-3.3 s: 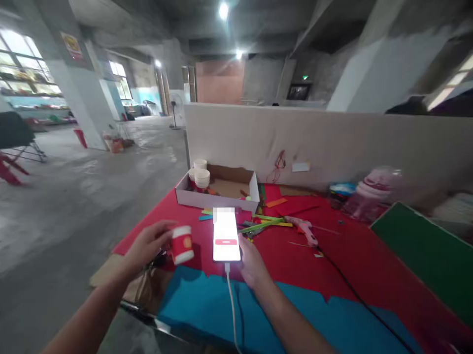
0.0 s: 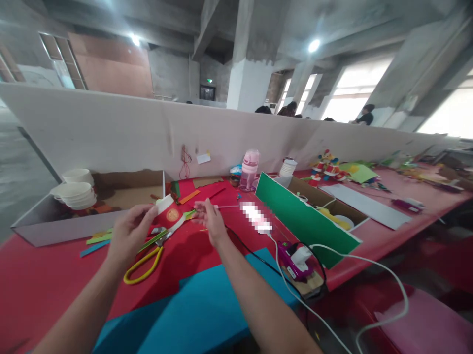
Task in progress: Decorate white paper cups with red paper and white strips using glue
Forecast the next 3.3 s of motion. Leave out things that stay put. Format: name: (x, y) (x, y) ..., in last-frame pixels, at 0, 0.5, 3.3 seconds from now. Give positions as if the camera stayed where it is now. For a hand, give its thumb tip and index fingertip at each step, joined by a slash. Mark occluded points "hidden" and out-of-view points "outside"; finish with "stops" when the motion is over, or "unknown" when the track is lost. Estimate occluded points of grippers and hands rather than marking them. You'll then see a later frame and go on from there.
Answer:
red and white paper cup: (169, 211) (176, 215) (195, 220)
left hand: (156, 215)/(157, 217) (169, 224)/(170, 226) (169, 253)/(176, 252)
right hand: (208, 199)/(198, 203) (224, 259)/(226, 254) (206, 219)/(206, 229)

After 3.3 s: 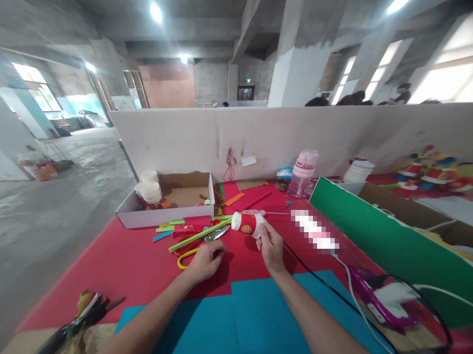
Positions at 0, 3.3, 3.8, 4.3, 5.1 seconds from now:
red and white paper cup: (248, 224) (243, 219) (234, 227) (237, 235) (238, 233)
left hand: (223, 252)/(229, 253) (228, 209)/(224, 196) (237, 225)/(226, 213) (237, 226)/(233, 230) (239, 228)/(232, 228)
right hand: (261, 225)/(258, 234) (260, 219)/(254, 224) (250, 227)/(249, 237) (250, 225)/(248, 235) (252, 223)/(253, 234)

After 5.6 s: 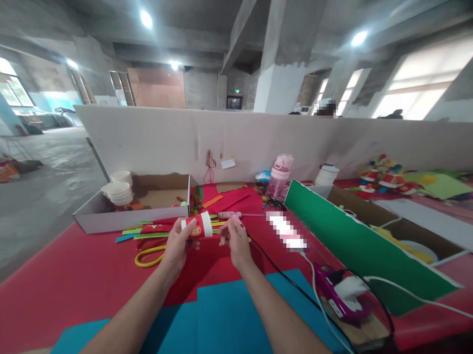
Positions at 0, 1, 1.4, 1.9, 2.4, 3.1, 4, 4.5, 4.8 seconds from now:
red and white paper cup: (197, 226) (199, 227) (200, 230) (202, 232) (202, 228) (201, 231) (202, 232) (209, 242) (209, 244)
left hand: (196, 221)/(193, 225) (199, 224)/(195, 227) (204, 224)/(196, 227) (204, 225)/(197, 227) (207, 232)/(198, 222) (201, 226)/(196, 210) (198, 225)/(204, 223) (204, 230)/(207, 228) (205, 230)/(202, 235)
right hand: (229, 218)/(224, 229) (232, 218)/(232, 231) (214, 228)/(213, 232) (216, 228)/(211, 233) (216, 229)/(214, 230) (214, 230)/(209, 232) (219, 226)/(218, 214) (213, 237)/(208, 228) (214, 234)/(207, 230)

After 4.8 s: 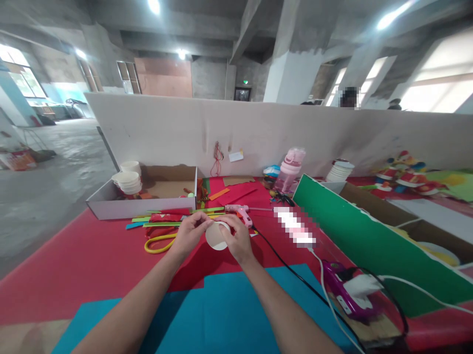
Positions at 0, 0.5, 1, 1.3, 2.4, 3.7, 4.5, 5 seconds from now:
red and white paper cup: (217, 234) (223, 230) (225, 232) (226, 232) (229, 227) (235, 223) (234, 225) (217, 240)
left hand: (213, 221)/(210, 226) (214, 223)/(216, 222) (214, 227)/(217, 229) (215, 226)/(216, 227) (215, 223)/(211, 229) (218, 230)/(219, 234) (219, 236)/(220, 241) (216, 235)/(217, 239)
right hand: (221, 225)/(215, 220) (228, 220)/(222, 217) (225, 224)/(222, 219) (226, 226)/(223, 218) (237, 215)/(231, 216) (241, 214)/(235, 211) (239, 215)/(234, 215) (226, 215)/(217, 222)

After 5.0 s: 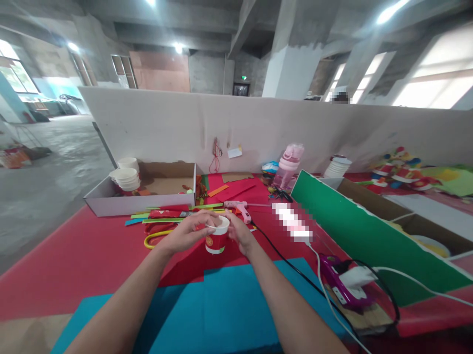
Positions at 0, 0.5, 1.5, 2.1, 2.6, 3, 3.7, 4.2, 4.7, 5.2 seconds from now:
red and white paper cup: (217, 235) (210, 228) (214, 227) (214, 236) (217, 241) (212, 235) (209, 213) (205, 215) (206, 221) (202, 218)
left hand: (216, 230)/(217, 234) (214, 226)/(211, 230) (218, 228)/(216, 234) (215, 228)/(215, 229) (214, 224)/(210, 225) (198, 206)/(193, 218) (211, 213)/(206, 204) (206, 208)/(204, 212) (213, 218)/(206, 210) (203, 209)/(202, 211)
right hand: (225, 211)/(216, 217) (214, 224)/(213, 225) (226, 228)/(219, 230) (217, 226)/(219, 228) (217, 224)/(217, 226) (220, 221)/(219, 222) (229, 210)/(224, 218) (217, 221)/(219, 225) (220, 217)/(220, 230) (227, 213)/(222, 221)

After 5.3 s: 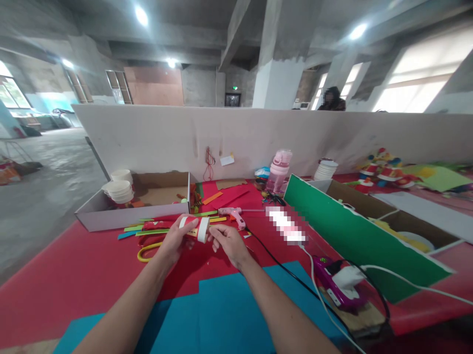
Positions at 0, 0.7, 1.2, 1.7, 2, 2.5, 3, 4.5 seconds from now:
left hand: (198, 221)/(195, 220) (200, 221)/(195, 220) (208, 228)/(201, 222) (194, 214)/(190, 219) (195, 215)/(193, 221) (201, 218)/(193, 224) stops
right hand: (209, 228)/(208, 235) (217, 222)/(218, 228) (219, 226)/(219, 235) (218, 223)/(218, 236) (210, 230)/(207, 231) (218, 225)/(219, 236) (210, 231)/(209, 239) (210, 231)/(210, 234)

